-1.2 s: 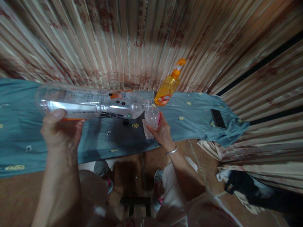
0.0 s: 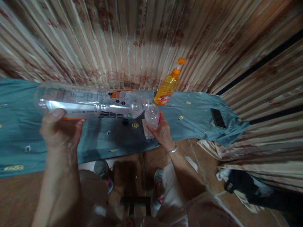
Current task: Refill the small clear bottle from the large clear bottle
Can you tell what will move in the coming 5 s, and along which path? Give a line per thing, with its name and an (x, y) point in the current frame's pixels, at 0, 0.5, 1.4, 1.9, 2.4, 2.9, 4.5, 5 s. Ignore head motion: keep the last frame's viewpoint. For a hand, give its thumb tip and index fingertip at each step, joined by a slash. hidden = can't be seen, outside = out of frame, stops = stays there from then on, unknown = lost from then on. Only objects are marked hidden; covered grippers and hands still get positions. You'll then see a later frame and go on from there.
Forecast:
left hand: (65, 111)/(55, 96) (66, 111)/(57, 96) (66, 110)/(51, 88) (67, 110)/(54, 87) (68, 110)/(53, 87) (68, 110)/(52, 88) (69, 110)/(57, 89) (68, 110)/(53, 87)

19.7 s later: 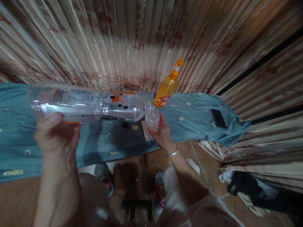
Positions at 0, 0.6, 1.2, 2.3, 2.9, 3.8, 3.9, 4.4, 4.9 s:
large clear plastic bottle: (89, 104) (90, 104) (91, 105) (91, 97) (89, 101) stops
left hand: (66, 114)/(48, 91) (65, 115)/(45, 92) (67, 113)/(51, 88) (63, 101)/(56, 84) (63, 106)/(52, 83) (62, 109)/(47, 81) (62, 109)/(46, 81) (61, 108)/(45, 84) (62, 109)/(47, 88)

